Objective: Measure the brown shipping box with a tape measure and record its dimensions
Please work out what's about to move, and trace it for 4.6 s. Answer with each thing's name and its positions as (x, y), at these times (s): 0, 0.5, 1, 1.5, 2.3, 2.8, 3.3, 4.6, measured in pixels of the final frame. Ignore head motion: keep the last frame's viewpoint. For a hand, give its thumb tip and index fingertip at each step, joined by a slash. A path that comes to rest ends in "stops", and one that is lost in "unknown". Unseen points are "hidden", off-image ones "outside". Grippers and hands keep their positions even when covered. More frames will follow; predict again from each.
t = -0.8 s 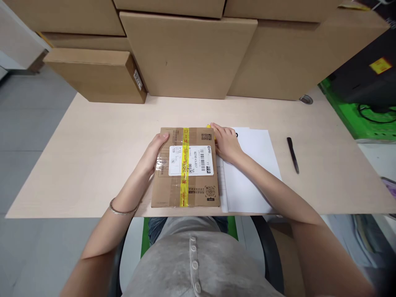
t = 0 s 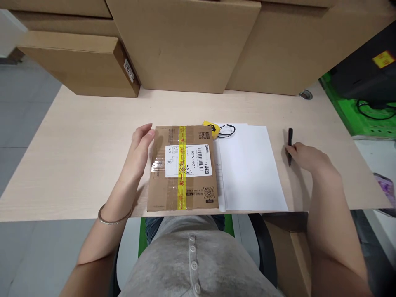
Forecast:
brown shipping box with yellow tape: (184, 167) (184, 167) (184, 167) (181, 159) stops
yellow tape measure: (211, 128) (212, 130) (204, 120) (194, 115) stops
black pen: (290, 147) (234, 139) (223, 123) (250, 126) (247, 112) (242, 123) stops
white paper sheets: (250, 167) (250, 167) (245, 172) (246, 177) stops
left hand: (154, 132)/(155, 128) (233, 245)/(241, 245) (225, 210)/(236, 202) (226, 232)/(233, 220) (227, 226)/(236, 213) (225, 219)/(236, 214) stops
right hand: (281, 146)/(294, 153) (218, 138)/(223, 137) (211, 116)/(212, 118) (228, 123)/(233, 126) (222, 113)/(221, 124) (213, 133)/(225, 134) (214, 133)/(224, 136) (215, 134)/(228, 134)

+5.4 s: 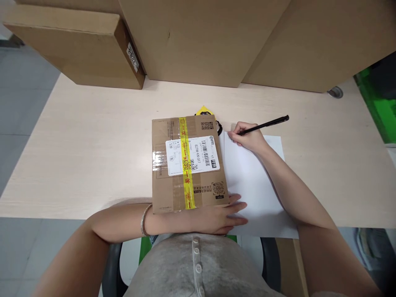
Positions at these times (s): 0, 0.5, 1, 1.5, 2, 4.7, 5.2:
brown shipping box with yellow tape: (188, 162) (188, 162) (188, 162) (188, 162) (188, 162) (190, 183) (191, 190)
yellow tape measure: (204, 111) (204, 111) (204, 111) (204, 111) (204, 111) (245, 173) (124, 173)
black pen: (261, 125) (262, 125) (262, 124) (261, 125) (262, 112) (248, 142) (248, 142)
left hand: (233, 229)/(245, 221) (233, 229)/(245, 222) (233, 229)/(245, 221) (233, 230)/(245, 222) (233, 228)/(244, 221) (156, 176)/(143, 140) (154, 174)/(132, 139)
right hand: (225, 135)/(239, 137) (227, 135)/(240, 136) (224, 135)/(237, 137) (225, 136)/(238, 138) (232, 126)/(244, 134) (228, 177)/(221, 149) (115, 171)/(147, 170)

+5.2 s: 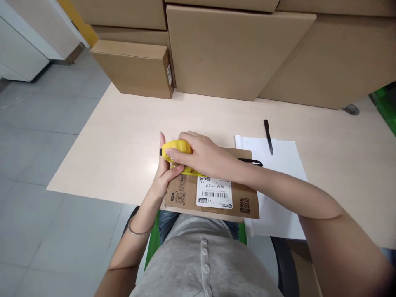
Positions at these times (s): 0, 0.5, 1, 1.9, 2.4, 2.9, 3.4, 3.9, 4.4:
brown shipping box with yellow tape: (210, 185) (211, 182) (210, 180) (210, 183) (216, 188) (213, 180) (213, 163) (209, 172) (212, 168)
yellow tape measure: (176, 150) (196, 152) (287, 164) (277, 158) (195, 146) (277, 151) (312, 152) (160, 155) (201, 152)
left hand: (183, 163)/(165, 135) (176, 149)/(181, 138) (177, 150)/(183, 142) (179, 149)/(183, 141) (185, 167)/(186, 145) (178, 169)/(186, 158) (163, 179)/(162, 159) (172, 171)/(174, 143) (165, 154)/(173, 144)
right hand: (164, 151)/(183, 156) (187, 151)/(198, 157) (287, 160)/(273, 162) (270, 153)/(259, 158) (186, 153)/(181, 145) (291, 142)/(272, 140) (320, 155)/(312, 148) (140, 152)/(172, 155) (188, 152)/(209, 157)

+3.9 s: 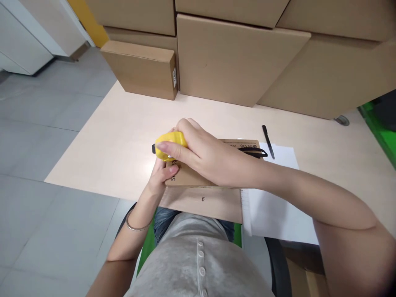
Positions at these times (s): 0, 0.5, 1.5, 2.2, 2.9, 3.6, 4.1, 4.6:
brown shipping box with yellow tape: (209, 172) (212, 166) (220, 164) (226, 166) (230, 156) (258, 189) (238, 198) (240, 189)
yellow tape measure: (170, 145) (207, 147) (311, 150) (222, 134) (299, 100) (288, 151) (227, 146) (258, 147)
left hand: (176, 166)/(178, 141) (170, 149)/(177, 141) (178, 151)/(176, 143) (198, 197)/(182, 134) (192, 207)/(176, 165) (189, 232)/(168, 158) (225, 174)/(216, 122) (226, 175)/(224, 132)
right hand: (152, 142)/(179, 148) (195, 145)/(213, 152) (319, 138)/(313, 147) (226, 129)/(219, 139) (330, 87)/(303, 97) (335, 177)/(293, 144) (222, 160)/(237, 154) (261, 151)/(266, 157)

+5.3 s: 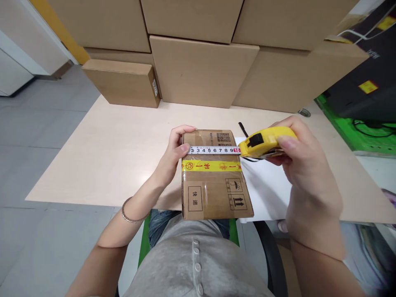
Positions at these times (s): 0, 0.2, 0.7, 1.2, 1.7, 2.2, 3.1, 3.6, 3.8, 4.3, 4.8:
brown shipping box with yellow tape: (213, 173) (213, 174) (216, 173) (189, 167) (189, 173) (192, 170) (192, 155) (192, 155) (191, 157) (193, 161) (193, 161)
yellow tape measure: (267, 143) (264, 143) (241, 134) (247, 91) (195, 147) stops
black pen: (244, 130) (244, 130) (244, 130) (244, 130) (244, 130) (252, 132) (264, 133) (269, 145) (262, 136) (254, 136) (252, 137)
left hand: (190, 145)/(191, 133) (189, 146)/(189, 134) (190, 145)/(192, 129) (168, 154)/(159, 123) (160, 156)/(163, 148) (164, 153)/(168, 147) (166, 139)/(169, 138) (165, 138)/(168, 137) (166, 140)/(166, 139) (167, 144)/(166, 140) (168, 143)/(167, 141)
right hand: (274, 135)/(273, 142) (272, 136)/(269, 141) (242, 128)/(249, 136) (282, 47)/(239, 86) (191, 146)/(198, 143) (239, 128)/(234, 128) (252, 143)/(247, 151) (243, 141)/(240, 143) (236, 133)/(235, 140) (225, 140)/(234, 141) (226, 142)/(235, 143)

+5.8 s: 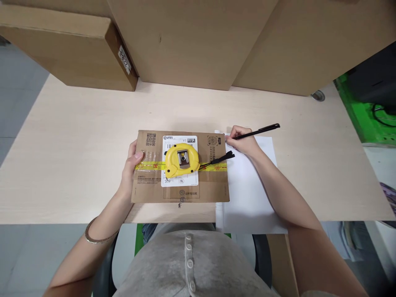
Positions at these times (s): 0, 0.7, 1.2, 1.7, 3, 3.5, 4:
yellow tape measure: (181, 160) (181, 160) (181, 160) (181, 160) (143, 134) (165, 134) (253, 149)
black pen: (254, 133) (254, 132) (238, 125) (240, 133) (234, 139) stops
left hand: (143, 151)/(145, 142) (144, 150)/(146, 143) (143, 150)/(145, 144) (144, 150)/(146, 143) (150, 158)/(153, 131) (148, 164)/(148, 130) (148, 162)/(148, 131)
right hand: (225, 139)/(234, 140) (224, 139)/(234, 140) (228, 134)/(238, 144) (237, 140)/(243, 152) (137, 143)/(129, 126) (158, 143)/(144, 122) (241, 160)/(249, 140)

